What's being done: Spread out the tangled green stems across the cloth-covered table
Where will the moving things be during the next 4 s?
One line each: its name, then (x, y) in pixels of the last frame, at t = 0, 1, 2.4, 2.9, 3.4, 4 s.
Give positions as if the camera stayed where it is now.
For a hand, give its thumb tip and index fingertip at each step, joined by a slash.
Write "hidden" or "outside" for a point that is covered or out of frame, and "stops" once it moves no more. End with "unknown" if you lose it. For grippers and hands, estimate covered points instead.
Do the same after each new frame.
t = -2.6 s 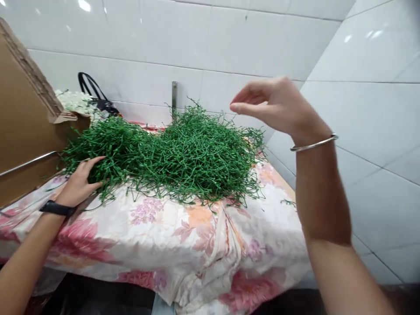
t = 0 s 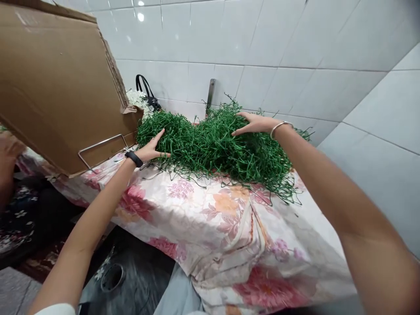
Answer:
left hand: (172, 156)/(164, 130) (142, 132)/(147, 111) (144, 161)/(136, 146) (164, 155)/(160, 146) unknown
right hand: (233, 135)/(235, 115) (225, 130)/(226, 112) (160, 195)/(151, 193) (175, 158)/(173, 159) (174, 162)/(165, 159) (196, 183)/(190, 187)

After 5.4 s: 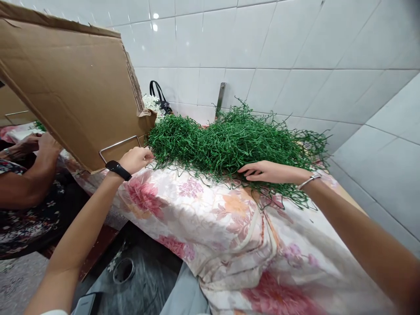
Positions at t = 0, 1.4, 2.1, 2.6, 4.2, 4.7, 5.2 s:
left hand: (150, 160)/(152, 160) (235, 241)/(241, 225) (220, 231)/(217, 213) (221, 148)/(209, 153) (243, 205)/(232, 198) (241, 202)/(232, 197) (239, 186)/(227, 185)
right hand: (247, 177)/(238, 172) (319, 149)/(311, 150) (319, 148)/(313, 151) (317, 151)/(316, 151) unknown

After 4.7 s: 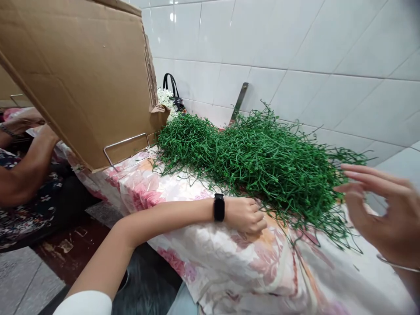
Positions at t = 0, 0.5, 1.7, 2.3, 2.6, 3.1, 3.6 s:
left hand: (266, 232)/(252, 222) (268, 215)/(251, 209) (225, 162)/(214, 146) (234, 159)/(233, 146) (255, 195)/(257, 189) (258, 203)/(252, 199) (257, 202)/(249, 198)
right hand: (344, 188)/(348, 177) (243, 126)/(239, 126) (243, 144)/(247, 140) (313, 97)/(306, 87) (365, 170)/(369, 155) (370, 189)/(386, 181) (351, 192)/(360, 182)

